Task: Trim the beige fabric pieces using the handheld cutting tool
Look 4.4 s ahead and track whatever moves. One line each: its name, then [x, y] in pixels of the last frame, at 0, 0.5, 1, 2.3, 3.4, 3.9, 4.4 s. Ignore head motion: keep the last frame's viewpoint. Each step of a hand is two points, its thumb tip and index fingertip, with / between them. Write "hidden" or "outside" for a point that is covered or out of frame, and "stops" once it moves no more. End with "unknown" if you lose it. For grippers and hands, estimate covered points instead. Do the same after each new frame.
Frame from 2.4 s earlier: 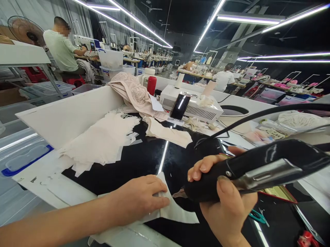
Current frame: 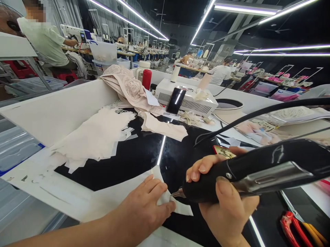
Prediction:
black handheld cutting tool: [255, 172] [274, 169] [309, 166] stops
beige fabric piece: [137, 196] [149, 196] [160, 182] [166, 137] [161, 128] stops
beige fabric piece: hidden hidden hidden hidden [98, 138] [100, 139] [137, 158]
left hand: [167, 205]/[174, 203] [167, 189]/[164, 189] [171, 154]/[174, 154] [159, 119]/[154, 125] [111, 117]/[109, 114] [114, 119]/[112, 117] [136, 138]/[131, 136]

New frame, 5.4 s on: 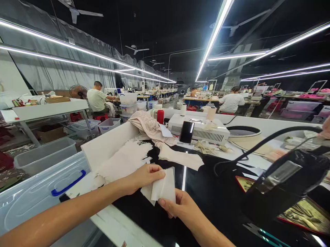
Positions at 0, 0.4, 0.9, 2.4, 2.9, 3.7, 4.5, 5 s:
black handheld cutting tool: [284, 182] [284, 182] [284, 182] [284, 182] [284, 182] [227, 182] [219, 185] [216, 188]
beige fabric piece: [162, 187] [163, 192] [161, 203] [171, 199] [166, 196] [166, 194] [169, 196] [168, 196]
left hand: [170, 174]/[164, 180] [172, 178]/[163, 184] [167, 181]/[158, 190] [169, 212]/[172, 212] [181, 234]/[178, 230] [179, 222]/[180, 229] [184, 224]/[183, 226] [184, 223]/[186, 228]
right hand: [158, 198]/[160, 205] [157, 206]/[164, 212] [156, 223]/[166, 227] [209, 211]/[188, 202] [261, 215]/[329, 195] [207, 192]/[214, 172] [202, 196]/[212, 177] [203, 197]/[212, 178]

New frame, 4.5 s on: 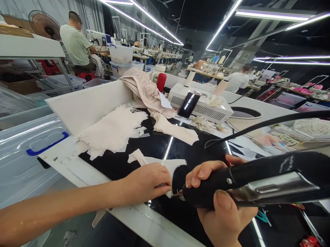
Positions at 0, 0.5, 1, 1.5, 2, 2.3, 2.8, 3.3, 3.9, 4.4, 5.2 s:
black handheld cutting tool: [260, 180] [252, 183] [241, 184] [240, 182] [243, 182] [248, 180] [251, 182] [251, 183] [296, 160] [288, 161] [287, 159]
beige fabric piece: [159, 166] [158, 166] [158, 168] [158, 168] [157, 167] [157, 168] [157, 167] [158, 169] [152, 189] [149, 187] [148, 186]
left hand: [170, 190]/[170, 191] [170, 188]/[172, 193] [170, 192]/[171, 197] [168, 194]/[169, 199] [167, 196]/[169, 198] [166, 197]/[170, 198] [166, 197]/[170, 199] [165, 199]/[171, 193] [170, 206]/[175, 201] [172, 192]/[181, 186] [173, 189]/[180, 181]
right hand: [216, 184]/[229, 160] [220, 187]/[230, 162] [222, 186]/[235, 163] [221, 185]/[233, 162] [225, 182]/[236, 160] [222, 182]/[232, 160] [221, 179]/[232, 160] [216, 183]/[225, 163] [244, 160]/[256, 148] [231, 161]/[243, 149] [229, 159]/[242, 148]

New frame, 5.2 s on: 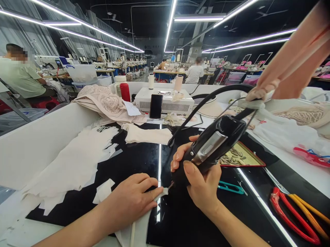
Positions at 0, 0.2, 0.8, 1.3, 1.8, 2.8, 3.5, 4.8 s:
black handheld cutting tool: [209, 149] [208, 149] [207, 149] [208, 151] [209, 152] [194, 146] [196, 146] [202, 153]
left hand: [158, 202]/[163, 190] [158, 203]/[163, 191] [158, 203]/[164, 190] [156, 199]/[162, 190] [152, 195]/[160, 190] [148, 194]/[154, 196] [147, 194]/[156, 197] [146, 194]/[154, 193]
right hand: [182, 158]/[191, 141] [181, 158]/[191, 141] [181, 155]/[190, 141] [181, 161]/[190, 145] [182, 162]/[191, 147] [171, 155]/[179, 138] [174, 155]/[183, 139] [176, 162]/[184, 146]

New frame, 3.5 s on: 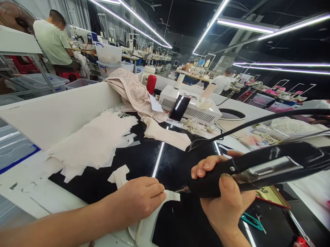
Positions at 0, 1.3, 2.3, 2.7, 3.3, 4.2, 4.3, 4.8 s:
black handheld cutting tool: [257, 169] [267, 180] [268, 190] [266, 184] [228, 163] [233, 175] [233, 173] [226, 167]
beige fabric piece: [144, 209] [144, 211] [140, 186] [139, 185] [139, 183] [142, 191] [142, 191] [143, 193]
left hand: [159, 192]/[166, 198] [158, 192]/[167, 195] [142, 195]/[155, 196] [159, 228]/[163, 197] [154, 226]/[162, 197] [150, 233]/[155, 204] [151, 233]/[155, 204] [156, 241]/[156, 208]
right hand: [220, 169]/[230, 154] [224, 179]/[231, 162] [219, 190]/[230, 170] [219, 182]/[227, 164] [196, 162]/[205, 149] [195, 178]/[205, 160] [196, 176]/[207, 158] [189, 166]/[201, 154]

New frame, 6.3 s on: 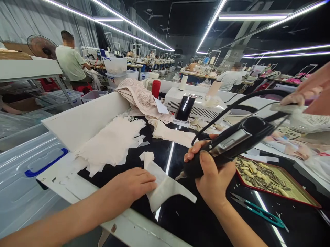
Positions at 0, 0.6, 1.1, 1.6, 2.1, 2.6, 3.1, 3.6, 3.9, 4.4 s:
black handheld cutting tool: [227, 147] [260, 168] [294, 188] [289, 190] [278, 191] [270, 191] [259, 189] [255, 165] [253, 160] [246, 152]
left hand: [141, 184]/[158, 189] [162, 196]/[163, 198] [183, 208]/[185, 215] [180, 205]/[182, 202] [178, 205]/[184, 202] [177, 206]/[180, 199] [179, 219]/[183, 202] [180, 220]/[184, 201] [180, 220]/[186, 202] [180, 216]/[187, 200]
right hand: [198, 148]/[210, 140] [225, 168]/[233, 154] [242, 186]/[251, 167] [240, 189]/[248, 170] [245, 191]/[251, 170] [242, 191]/[252, 169] [248, 195]/[252, 168] [232, 163]/[241, 152] [222, 161]/[233, 150] [212, 152]/[223, 143]

